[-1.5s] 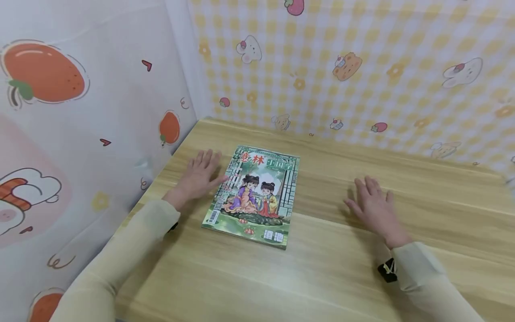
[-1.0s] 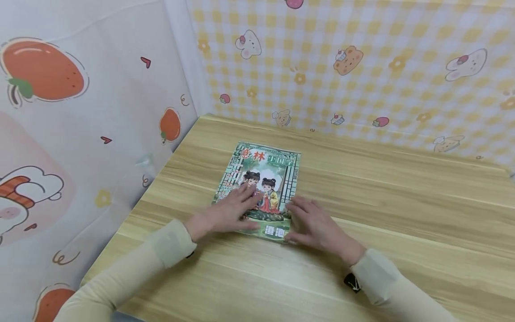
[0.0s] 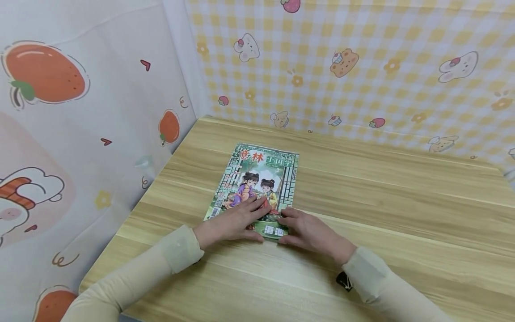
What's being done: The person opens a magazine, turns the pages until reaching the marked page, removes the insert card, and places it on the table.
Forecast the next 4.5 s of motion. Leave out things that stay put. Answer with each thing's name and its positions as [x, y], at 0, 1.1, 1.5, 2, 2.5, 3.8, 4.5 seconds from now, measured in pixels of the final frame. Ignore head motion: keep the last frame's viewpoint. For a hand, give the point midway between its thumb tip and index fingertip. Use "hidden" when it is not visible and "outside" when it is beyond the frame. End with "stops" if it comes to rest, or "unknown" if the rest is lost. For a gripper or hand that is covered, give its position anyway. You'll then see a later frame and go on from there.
illustrated magazine with green cover: [254, 191] [254, 192] [254, 192] [254, 192] [255, 191] [251, 189] [229, 188]
left hand: [265, 224] [269, 225] [272, 224] [271, 209] [264, 195] [239, 187] [208, 185]
right hand: [276, 232] [278, 231] [278, 228] [280, 212] [275, 233] stops

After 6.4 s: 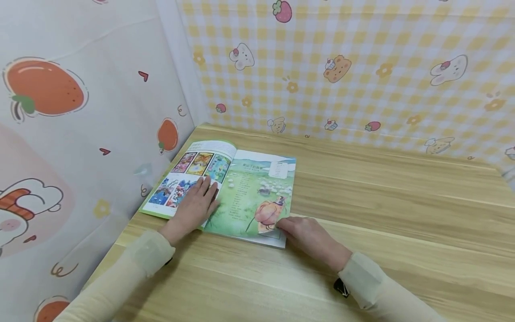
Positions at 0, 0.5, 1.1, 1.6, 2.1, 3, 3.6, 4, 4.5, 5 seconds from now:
left hand: [213, 193] [255, 221] [259, 214] [253, 201] [253, 209] [231, 203] [219, 197] [211, 197] stops
right hand: [277, 232] [275, 228] [279, 220] [273, 235] [273, 238] [274, 238] [273, 238] [273, 238] [274, 239] [276, 243]

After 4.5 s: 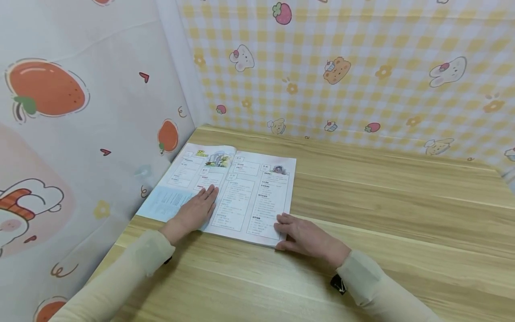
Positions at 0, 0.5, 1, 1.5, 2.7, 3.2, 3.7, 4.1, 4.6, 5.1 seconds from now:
left hand: [211, 198] [212, 197] [212, 198] [229, 205] [266, 209] [263, 218] [246, 209] [235, 203] [217, 194] [209, 196]

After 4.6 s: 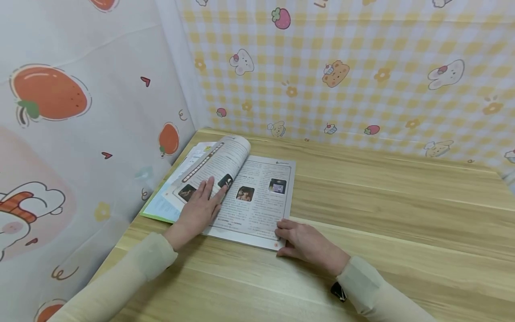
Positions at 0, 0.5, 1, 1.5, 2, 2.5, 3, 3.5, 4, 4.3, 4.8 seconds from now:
left hand: [217, 197] [209, 198] [209, 199] [209, 199] [214, 198] [250, 220] [266, 229] [265, 221] [266, 210] [264, 220] [246, 209]
right hand: [274, 245] [274, 247] [274, 244] [277, 244] [279, 240] [278, 236] [280, 235] [281, 231] [273, 245] stops

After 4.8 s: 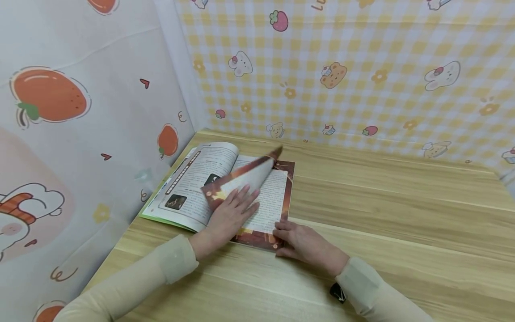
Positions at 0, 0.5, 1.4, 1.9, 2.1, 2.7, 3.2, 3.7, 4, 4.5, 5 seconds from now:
left hand: [245, 210] [228, 203] [209, 200] [209, 200] [210, 201] [241, 215] [259, 227] [264, 222] [262, 211] [259, 203] [246, 207]

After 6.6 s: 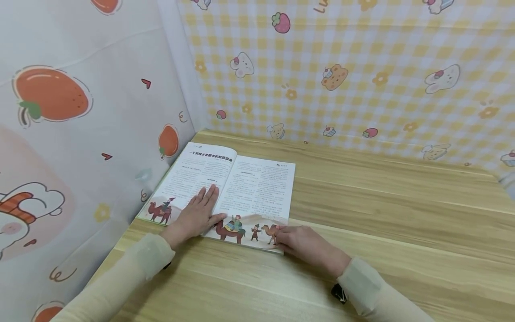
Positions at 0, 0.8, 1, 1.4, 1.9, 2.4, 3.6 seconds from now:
left hand: [216, 203] [261, 229] [261, 222] [255, 209] [254, 203] [254, 203] [243, 209]

